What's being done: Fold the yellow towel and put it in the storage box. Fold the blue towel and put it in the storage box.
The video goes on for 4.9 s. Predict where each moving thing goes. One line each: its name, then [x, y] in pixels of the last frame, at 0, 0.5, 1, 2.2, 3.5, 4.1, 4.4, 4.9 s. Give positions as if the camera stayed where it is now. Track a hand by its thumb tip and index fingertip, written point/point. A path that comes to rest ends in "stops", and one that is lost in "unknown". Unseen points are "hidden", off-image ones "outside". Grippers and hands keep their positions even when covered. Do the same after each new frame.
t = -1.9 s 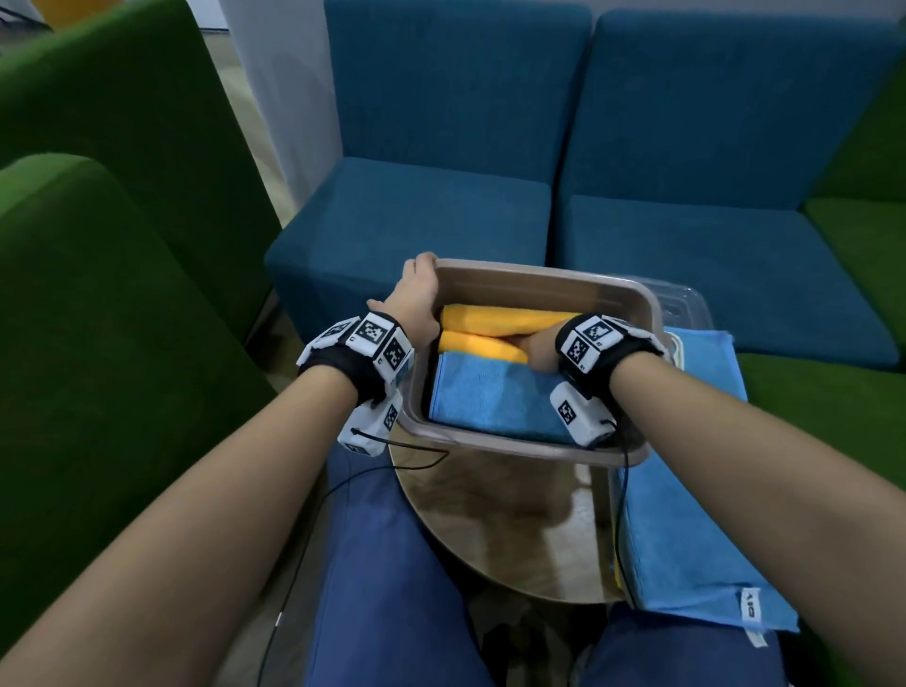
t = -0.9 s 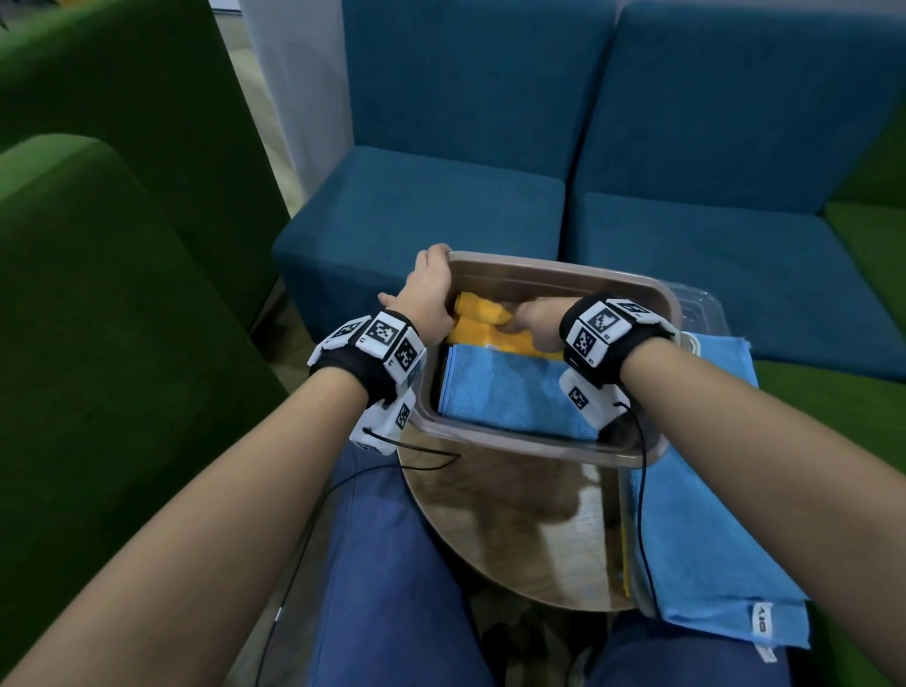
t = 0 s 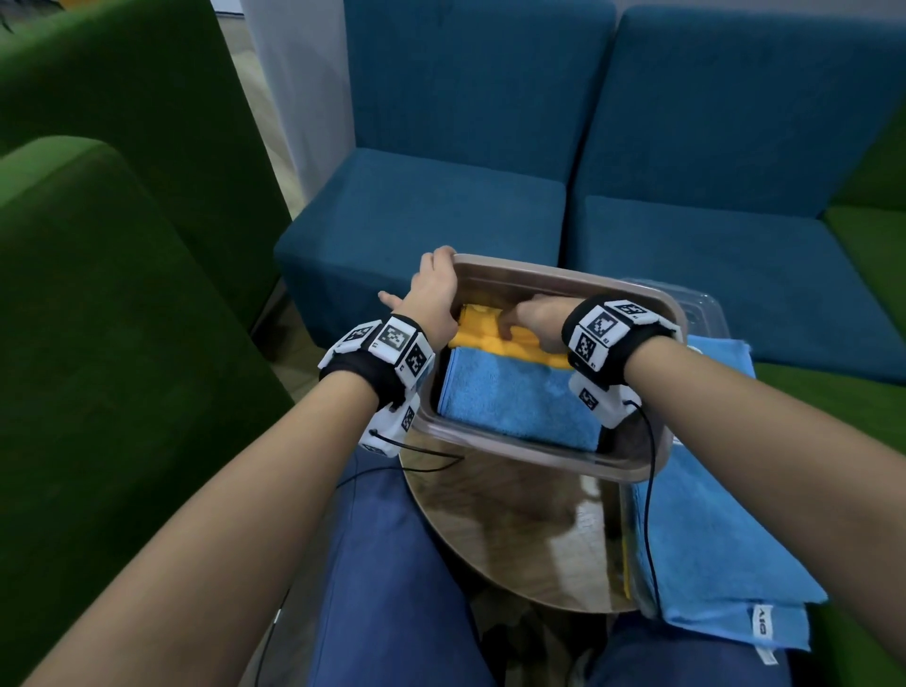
taupe plastic storage box: [548, 368] [547, 367] [549, 368] [549, 361] [536, 339] [532, 294] stops
yellow towel: [494, 324] [515, 326] [480, 318] [524, 327] [533, 292] stops
left hand: [442, 314]/[453, 261] [438, 313]/[452, 260] [444, 312]/[458, 264] [449, 309]/[457, 263] [442, 286]/[450, 257] [501, 307]/[476, 331] [506, 301]/[477, 322] [607, 425]/[619, 408]
right hand: [543, 338]/[508, 340] [569, 356]/[562, 352] [504, 347]/[478, 338] [573, 344]/[563, 339] [565, 396]/[557, 400] [545, 342]/[546, 344] [545, 342]/[530, 321] [661, 461]/[687, 451]

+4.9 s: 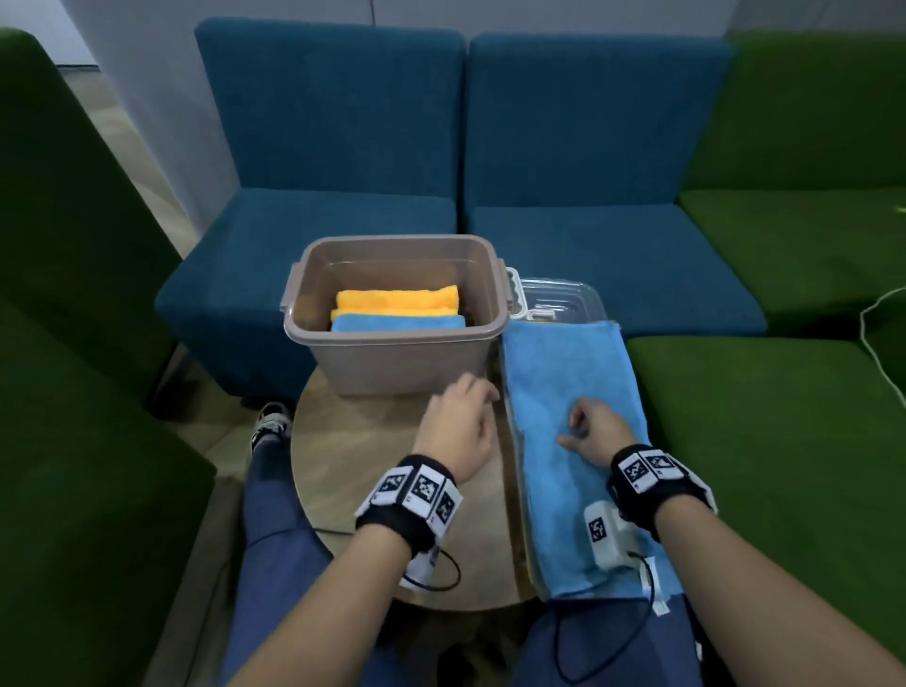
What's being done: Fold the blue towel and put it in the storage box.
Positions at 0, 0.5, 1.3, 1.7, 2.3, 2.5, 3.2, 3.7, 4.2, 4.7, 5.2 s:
blue towel: [573, 432] [575, 433] [500, 417] [452, 402] [447, 461] [444, 457] [444, 458] [444, 458] [445, 460] [439, 453] [434, 461]
left hand: [486, 420]/[496, 402] [550, 487]/[520, 443] [416, 404]/[422, 399] [278, 367]/[283, 360] [335, 494]/[323, 479] [336, 501]/[303, 469] [335, 484]/[310, 488] [321, 502]/[301, 476] [315, 516]/[290, 519] [293, 499]/[276, 483] [489, 484]/[465, 426]
right hand: [557, 444]/[575, 430] [555, 437]/[571, 425] [590, 373]/[602, 351] [594, 355]/[610, 357] [566, 472]/[581, 460] [564, 478]/[577, 486] [559, 472]/[564, 459] [559, 473]/[559, 469] [564, 495]/[572, 489] [555, 468]/[569, 434] [538, 470]/[540, 418]

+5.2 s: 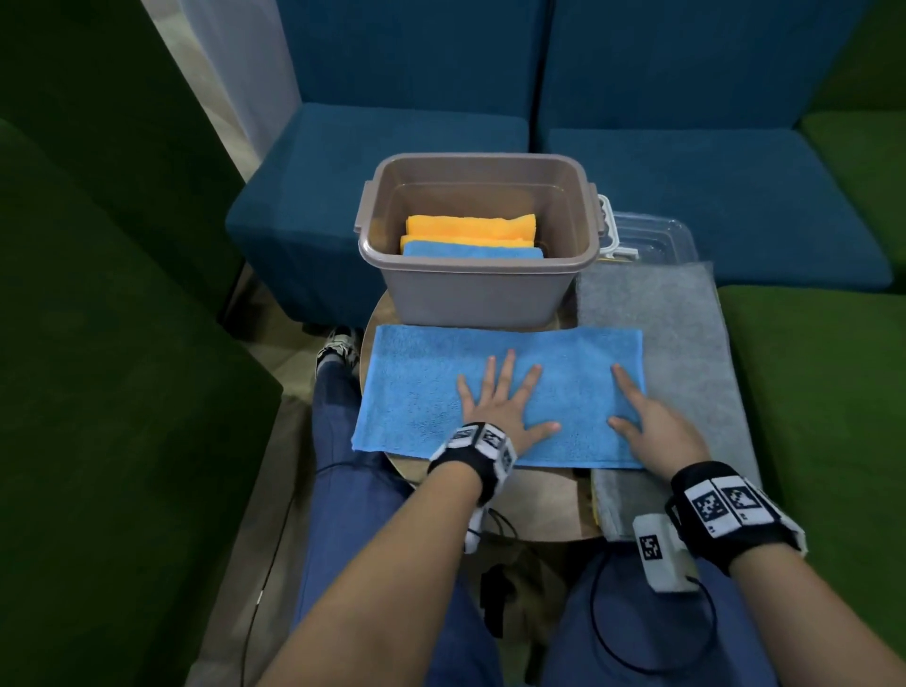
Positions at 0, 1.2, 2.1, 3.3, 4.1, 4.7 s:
blue towel: [501, 395] [501, 395] [507, 399] [485, 395] [480, 395] [478, 400]
left hand: [556, 425]/[534, 365] [532, 415]/[498, 336] [453, 385]/[391, 341] [402, 401]/[400, 348] [408, 380]/[406, 351] [409, 393]/[396, 340]
right hand: [609, 416]/[616, 363] [586, 378]/[603, 341] [605, 374]/[641, 361] [424, 399]/[434, 369] [432, 408]/[415, 401] [502, 402]/[523, 365]

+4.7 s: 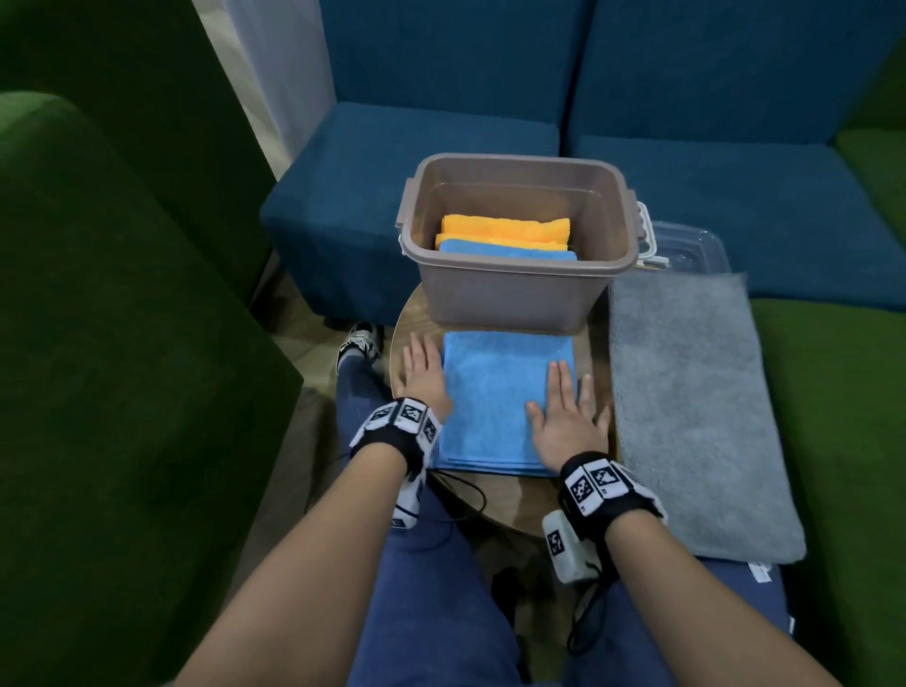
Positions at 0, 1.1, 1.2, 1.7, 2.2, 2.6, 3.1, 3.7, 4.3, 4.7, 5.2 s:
left hand: [437, 388]/[427, 336] [439, 400]/[427, 392] [438, 403]/[431, 394] [438, 406]/[410, 371] [492, 464]/[467, 357] [449, 462]/[464, 347] [531, 482]/[541, 435] [453, 479]/[455, 432] [454, 460]/[451, 444] [439, 368]/[422, 385] [440, 349]/[430, 361]
right hand: [530, 402]/[552, 366] [517, 446]/[547, 386] [515, 448]/[547, 384] [508, 450]/[540, 388] [505, 414]/[557, 345] [519, 427]/[573, 375] [574, 399]/[538, 361] [552, 453]/[529, 412] [551, 445]/[538, 432] [550, 389]/[552, 402] [543, 357]/[562, 366]

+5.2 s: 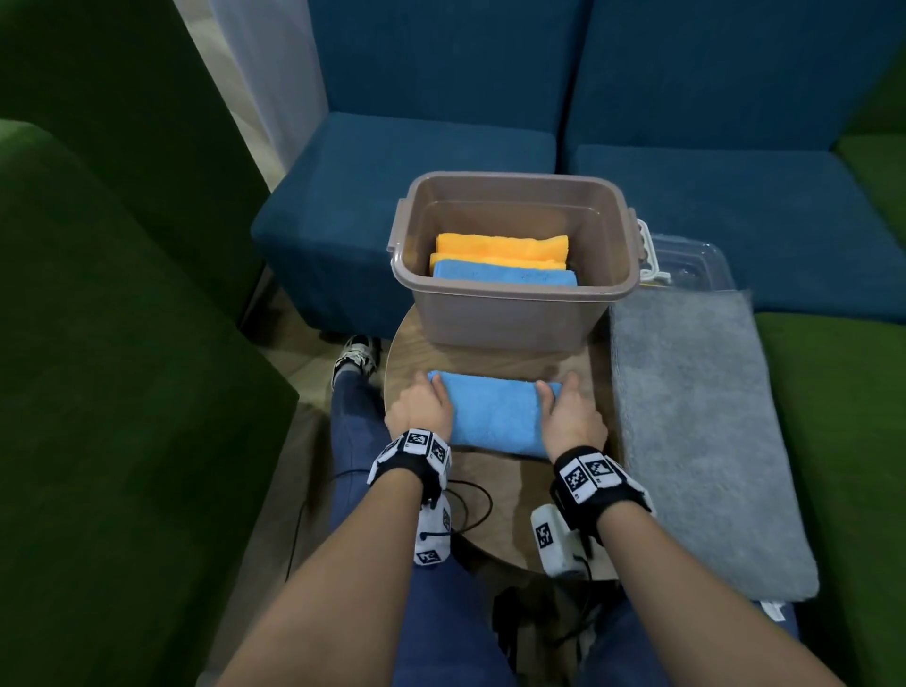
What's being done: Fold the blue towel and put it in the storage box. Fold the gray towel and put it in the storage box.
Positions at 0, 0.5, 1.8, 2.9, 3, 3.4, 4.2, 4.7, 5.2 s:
blue towel: [495, 414] [508, 416] [493, 419] [517, 242] [516, 251] [509, 270] stops
left hand: [435, 373]/[426, 385] [439, 375]/[426, 385] [462, 399]/[424, 369] [449, 240]/[440, 204] [447, 256]/[441, 214] [503, 253]/[494, 257] [494, 274]/[456, 288] [489, 271]/[451, 306] [569, 394]/[571, 387]
right hand: [542, 381]/[562, 389] [455, 405]/[456, 369] [531, 419]/[545, 393] [585, 242]/[568, 236] [585, 253]/[565, 252] [540, 242]/[547, 263] [540, 314]/[536, 287] [544, 315]/[535, 286] [636, 408]/[644, 410]

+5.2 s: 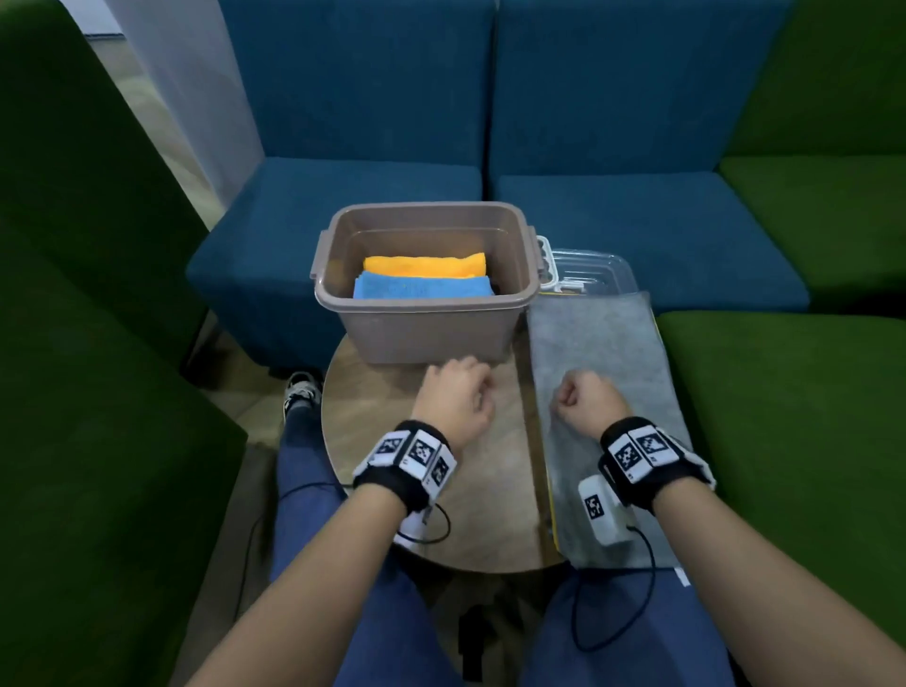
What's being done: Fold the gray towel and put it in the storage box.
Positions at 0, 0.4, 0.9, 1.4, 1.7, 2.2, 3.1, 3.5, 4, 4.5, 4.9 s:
gray towel: [609, 411] [609, 403] [611, 397] [483, 418] [461, 387] [473, 424] [473, 423] [472, 425] [456, 411] [464, 386] [469, 336]
left hand: [489, 396]/[492, 390] [555, 450]/[543, 435] [549, 421]/[558, 418] [390, 425]/[387, 415] [309, 348]/[306, 362] [388, 509]/[387, 488] [359, 502]/[366, 490] [371, 475]/[372, 476] [324, 362]/[312, 352] [309, 339]/[319, 333] [292, 323]/[286, 309]
right hand: [557, 405]/[562, 406] [554, 419]/[554, 417] [555, 405]/[528, 366] [619, 358]/[608, 346] [596, 329]/[616, 343] [557, 493]/[561, 464] [582, 496]/[578, 478] [583, 453]/[573, 452] [639, 328]/[643, 323] [630, 336]/[632, 333] [682, 321]/[684, 309]

